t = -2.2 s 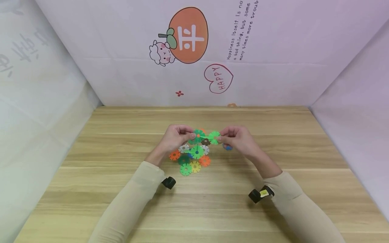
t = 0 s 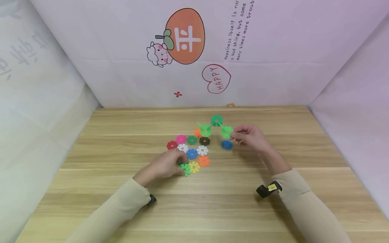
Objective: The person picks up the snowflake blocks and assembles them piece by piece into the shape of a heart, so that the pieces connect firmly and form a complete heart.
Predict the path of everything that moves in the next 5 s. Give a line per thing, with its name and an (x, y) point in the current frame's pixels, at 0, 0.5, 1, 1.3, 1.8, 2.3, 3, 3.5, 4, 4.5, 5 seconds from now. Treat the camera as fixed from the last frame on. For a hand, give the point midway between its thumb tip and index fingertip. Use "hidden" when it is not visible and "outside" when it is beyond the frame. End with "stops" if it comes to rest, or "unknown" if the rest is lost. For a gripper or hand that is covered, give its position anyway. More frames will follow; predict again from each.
green snowflake block chain: (216, 124) (213, 120) (209, 116) (209, 116) (207, 117) (206, 117) (209, 117) (215, 114) (219, 113) stops
light green snowflake block: (185, 169) (195, 153) (209, 138) (210, 137) (209, 137) (208, 137) (211, 137) (216, 135) (222, 134) stops
dark green snowflake block: (183, 161) (183, 161) (183, 161) (183, 161) (183, 161) (183, 161) (183, 161) (183, 161) (183, 161) (183, 162) (187, 151)
left hand: (189, 169) (198, 155) (212, 143) (212, 143) (212, 142) (212, 141) (215, 142) (197, 149) (187, 162) (187, 163) (189, 155)
right hand: (235, 135) (230, 133) (224, 131) (224, 132) (222, 132) (220, 133) (223, 134) (229, 130) (234, 130) stops

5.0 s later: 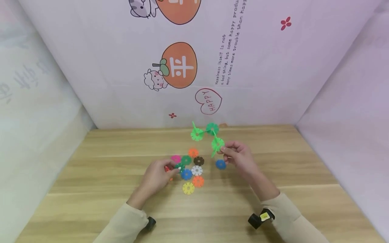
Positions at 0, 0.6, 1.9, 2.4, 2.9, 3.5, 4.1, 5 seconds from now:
green snowflake block chain: (211, 131) (213, 127) (217, 121) (214, 123) (211, 124) stops
light green snowflake block: (215, 152) (213, 149) (214, 144) (212, 145) (210, 147) (210, 148) (209, 148) (213, 143)
dark green snowflake block: (181, 167) (195, 159) (205, 153) (206, 153) (205, 154) (205, 154) (204, 154) (208, 150)
left hand: (183, 171) (197, 161) (207, 157) (208, 157) (207, 157) (207, 158) (206, 157) (201, 163)
right hand: (226, 149) (226, 146) (228, 141) (225, 142) (222, 143) (221, 145) (219, 144) (217, 150)

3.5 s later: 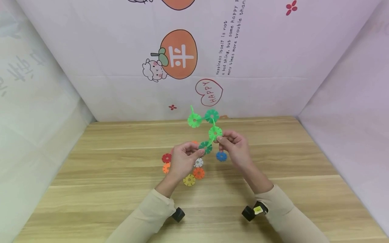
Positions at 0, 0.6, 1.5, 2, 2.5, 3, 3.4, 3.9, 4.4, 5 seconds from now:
green snowflake block chain: (211, 118) (210, 118) (212, 115) (221, 113) (222, 113) (222, 113) (220, 111) (219, 112) (215, 113) (212, 114)
light green snowflake block: (210, 141) (209, 141) (214, 136) (221, 134) (222, 134) (221, 134) (219, 133) (217, 133) (213, 134) (211, 135)
dark green snowflake block: (205, 147) (205, 147) (209, 143) (216, 140) (217, 140) (216, 140) (214, 139) (211, 139) (208, 140) (206, 141)
dark green snowflake block: (187, 152) (187, 152) (187, 152) (187, 152) (187, 152) (188, 151) (197, 149) (201, 148) stops
left hand: (207, 152) (206, 150) (202, 156) (191, 160) (191, 153) (192, 150) (198, 151) (204, 151) stops
right hand: (222, 137) (220, 137) (218, 143) (225, 141) (226, 141) (225, 141) (222, 139) (220, 140) (217, 142) (215, 143)

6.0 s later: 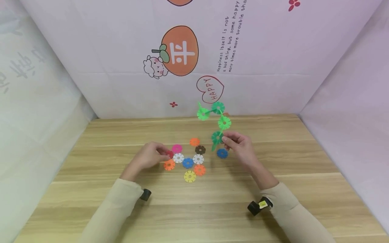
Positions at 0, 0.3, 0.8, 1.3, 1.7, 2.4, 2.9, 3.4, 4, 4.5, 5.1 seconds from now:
dark green snowflake block: (218, 138) (219, 138) (220, 138) (218, 138) (215, 137) (213, 136) (215, 135) (215, 135) (214, 136) (212, 139) (210, 138)
dark green snowflake block: (214, 146) (216, 147) (216, 146) (215, 146) (211, 145) (209, 144) (210, 143) (210, 143) (209, 144) (208, 146) (206, 146)
red snowflake block: (169, 155) (169, 155) (168, 154) (168, 146) (187, 151) (204, 153) (204, 151) (205, 151) (205, 152) (206, 153) (203, 152)
left hand: (174, 156) (169, 153) (171, 154) (171, 148) (190, 153) (205, 155) (206, 153) (206, 153) (206, 153) (206, 154) (203, 154)

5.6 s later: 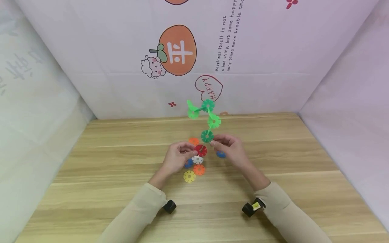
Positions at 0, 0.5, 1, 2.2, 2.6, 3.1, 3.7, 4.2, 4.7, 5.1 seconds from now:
green snowflake block chain: (208, 108) (211, 106) (219, 104) (223, 104) (221, 103) (222, 104) (221, 103) (219, 101) (223, 101) (223, 99)
light green snowflake block: (210, 129) (215, 127) (222, 125) (225, 123) (222, 122) (222, 121) stops
dark green snowflake block: (207, 136) (211, 134) (218, 132) (220, 130) (218, 128) (218, 128) stops
dark green snowflake block: (204, 144) (207, 142) (214, 140) (216, 138) (213, 136) (213, 135) stops
red snowflake block: (201, 151) (203, 149) (210, 146) (212, 144) (209, 142) (208, 141) stops
pink snowflake block: hidden hidden (176, 149) (177, 144) (196, 150) (201, 150) (201, 149) (201, 149) (201, 147) (202, 146)
left hand: (201, 152) (201, 151) (179, 149) (181, 144) (198, 153) (204, 154) (205, 152) stops

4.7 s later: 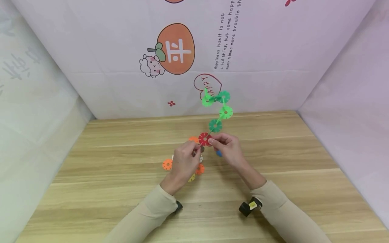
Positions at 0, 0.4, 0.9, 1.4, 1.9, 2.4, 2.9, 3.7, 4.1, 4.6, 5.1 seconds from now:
green snowflake block chain: (222, 99) (222, 97) (218, 95) (225, 91) (218, 94) (218, 95) (219, 96) (209, 104) (206, 105) (203, 102) (204, 112)
light green snowflake block: (221, 119) (220, 117) (218, 112) (224, 110) (218, 113) (218, 115) (219, 115) (213, 124) (213, 125) (206, 120) hidden
dark green snowflake block: (215, 126) (215, 124) (213, 120) (219, 117) (213, 120) (213, 122) (215, 123) (211, 131) (210, 133) (202, 128) hidden
dark green snowflake block: (210, 133) (211, 131) (208, 128) (213, 125) (209, 128) (209, 130) (210, 130) (208, 139) (208, 141) (199, 135) hidden
red snowflake block: (205, 139) (205, 138) (204, 136) (209, 132) (204, 136) (204, 137) (207, 138) (206, 147) (206, 149) (196, 142) hidden
pink snowflake block: (201, 146) (201, 145) (200, 142) (198, 142) (201, 142) (201, 144) (204, 145) (204, 153) (204, 155) (195, 148) hidden
left hand: (204, 150) (205, 149) (204, 147) (202, 146) (204, 147) (204, 148) (209, 148) (192, 118) (195, 115) (192, 111) (203, 117)
right hand: (213, 140) (214, 139) (211, 137) (217, 133) (211, 138) (211, 139) (214, 139) (213, 148) (214, 150) (218, 140) (214, 113)

